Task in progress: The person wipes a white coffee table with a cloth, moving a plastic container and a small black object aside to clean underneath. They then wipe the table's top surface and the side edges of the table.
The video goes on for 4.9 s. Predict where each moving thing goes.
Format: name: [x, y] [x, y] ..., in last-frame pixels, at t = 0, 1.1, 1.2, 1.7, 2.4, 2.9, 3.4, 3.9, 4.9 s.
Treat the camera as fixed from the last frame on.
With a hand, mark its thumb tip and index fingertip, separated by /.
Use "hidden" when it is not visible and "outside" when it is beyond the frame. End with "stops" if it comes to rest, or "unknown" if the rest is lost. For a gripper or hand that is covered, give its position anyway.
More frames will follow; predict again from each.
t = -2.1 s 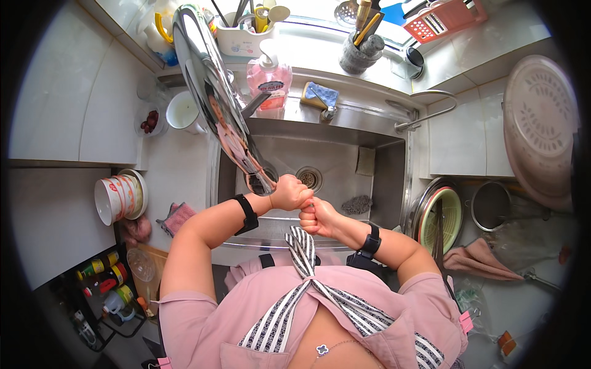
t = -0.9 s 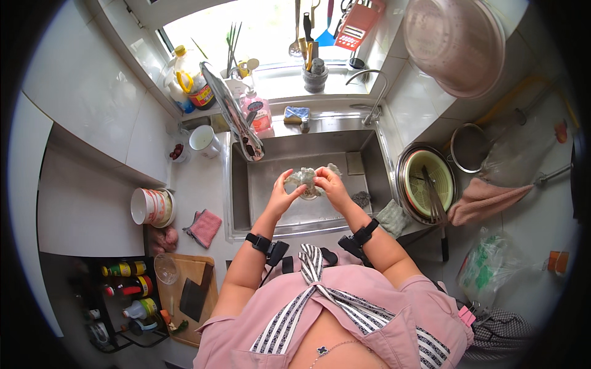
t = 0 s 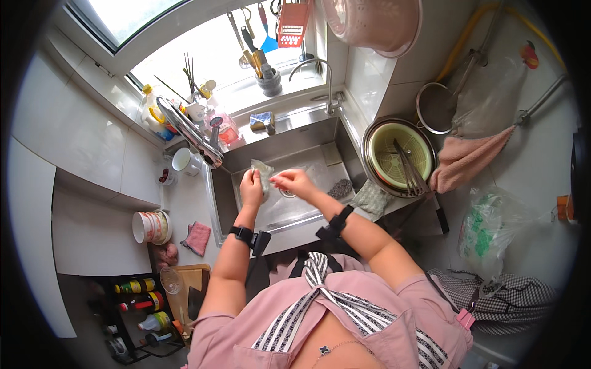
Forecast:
pale green cleaning cloth: [263, 173] [388, 300] [408, 332] outside outside [503, 353] [517, 337] hidden hidden
left hand: [256, 170]/[257, 176] [388, 295]/[382, 303] [410, 333]/[401, 333] outside outside [509, 353]/[502, 356] [521, 336]/[516, 342] unknown
right hand: [275, 180]/[270, 177] [385, 303]/[378, 292] [411, 336]/[409, 325] outside outside unknown

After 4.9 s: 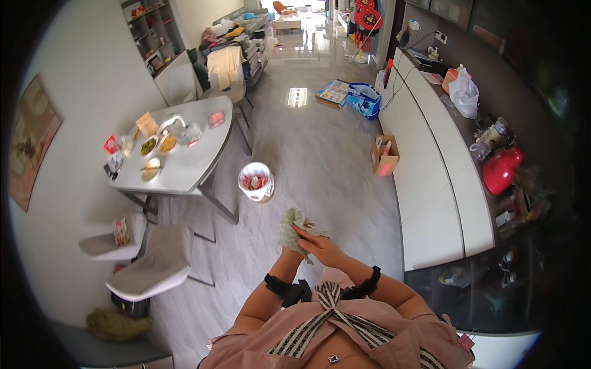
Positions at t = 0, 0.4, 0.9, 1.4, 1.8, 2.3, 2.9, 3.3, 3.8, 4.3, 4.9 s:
pale green cleaning cloth: [294, 231] [283, 135] [274, 87] [281, 63] [278, 45] [291, 36] [293, 26] [298, 21] [306, 18] stops
left hand: [289, 213]/[300, 216] [281, 123]/[290, 123] [289, 83]/[289, 83] [282, 66]/[289, 66] [285, 47]/[287, 49] [288, 35]/[288, 40] [291, 25]/[290, 27] [296, 20]/[296, 21] [305, 16]/[305, 17] stops
right hand: [300, 242]/[294, 230] [323, 130]/[318, 130] [290, 81]/[287, 86] [283, 58]/[281, 58] [280, 40]/[280, 40] [293, 31]/[291, 34] [296, 25]/[295, 27] [301, 20]/[300, 22] [308, 18]/[308, 19] [307, 15]/[307, 16] [310, 16]/[311, 17]

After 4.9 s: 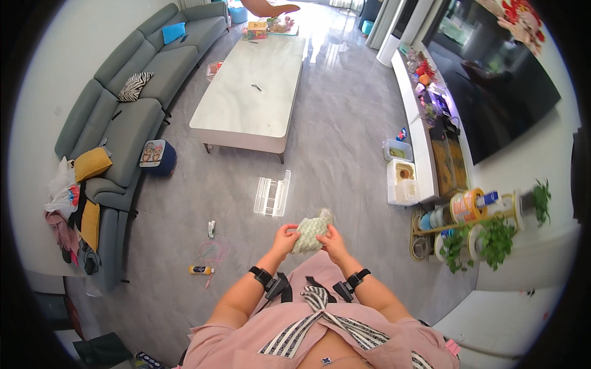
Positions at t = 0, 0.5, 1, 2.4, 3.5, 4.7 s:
pale green cleaning cloth: [311, 232] [308, 154] [297, 107] [276, 125] [258, 121] [255, 104]
left hand: [300, 233]/[298, 226] [306, 158]/[300, 151] [297, 111]/[291, 106] [307, 168]/[306, 168] [281, 134]/[260, 136] [278, 136]/[262, 139]
right hand: [317, 236]/[322, 224] [313, 155]/[310, 147] [299, 103]/[294, 98] [279, 123]/[273, 123] [265, 129]/[255, 124] [259, 111]/[251, 107]

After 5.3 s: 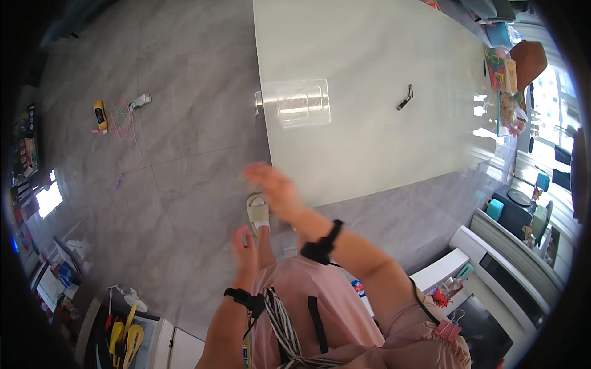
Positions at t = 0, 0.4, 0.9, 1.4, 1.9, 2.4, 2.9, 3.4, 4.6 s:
pale green cleaning cloth: [255, 179] [249, 160] [297, 198] [335, 192] [316, 200] [350, 192] [309, 202] [388, 167] [346, 55]
left hand: [246, 234]/[244, 229] [242, 244]/[244, 243] [258, 221]/[259, 216] [287, 193]/[279, 179] [301, 186]/[301, 178] [225, 180]/[212, 170] [306, 202]/[304, 195] [211, 178]/[187, 170] [269, 129]/[267, 133]
right hand: [287, 175]/[274, 160] [254, 168]/[249, 153] [314, 194]/[294, 179] [347, 188]/[335, 176] [330, 195]/[314, 182] [366, 193]/[349, 176] [321, 207]/[304, 188] [377, 173]/[383, 156] [334, 68]/[344, 48]

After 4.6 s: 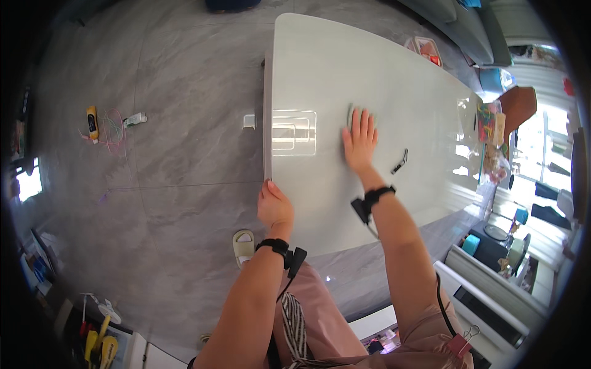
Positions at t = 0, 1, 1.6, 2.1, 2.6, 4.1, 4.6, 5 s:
pale green cleaning cloth: [355, 118] [288, 118] [287, 35] [340, 26] [287, 122] [354, 158] [292, 89] [365, 34]
left hand: [272, 183]/[268, 183] [270, 196]/[267, 193] [275, 194]/[271, 192] [270, 196]/[266, 195] [262, 197]/[258, 197] [256, 196]/[251, 198] [261, 195]/[256, 197] [270, 192]/[267, 193]
right hand: [341, 130]/[353, 110] [295, 136]/[278, 112] [271, 69]/[270, 52] [335, 43]/[340, 30] [300, 141]/[295, 111] [347, 168]/[352, 145] [295, 114]/[293, 92] [344, 50]/[346, 34]

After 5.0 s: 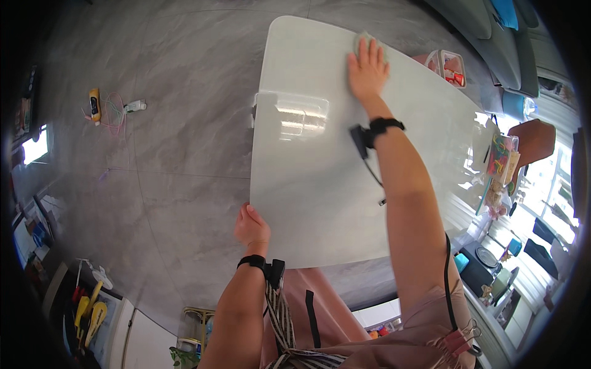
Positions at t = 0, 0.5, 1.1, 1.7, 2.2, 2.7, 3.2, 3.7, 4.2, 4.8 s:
pale green cleaning cloth: [367, 46] [279, 79] [261, 180] [348, 211] [311, 205] [280, 241] [296, 119] [339, 116] [366, 229] [244, 264]
left hand: [248, 207]/[246, 205] [246, 205]/[243, 200] [186, 250]/[191, 240] [211, 234]/[219, 226] [212, 250]/[218, 243] [227, 252]/[230, 245] [249, 219]/[238, 212] [248, 218]/[237, 211] [241, 214]/[229, 205] [196, 231]/[193, 216]
right hand: [339, 63]/[344, 45] [269, 111]/[264, 93] [258, 207]/[252, 191] [328, 223]/[338, 206] [307, 223]/[302, 207] [289, 252]/[277, 238] [290, 143]/[288, 126] [315, 143]/[313, 123] [373, 242]/[373, 230] [242, 274]/[237, 268]

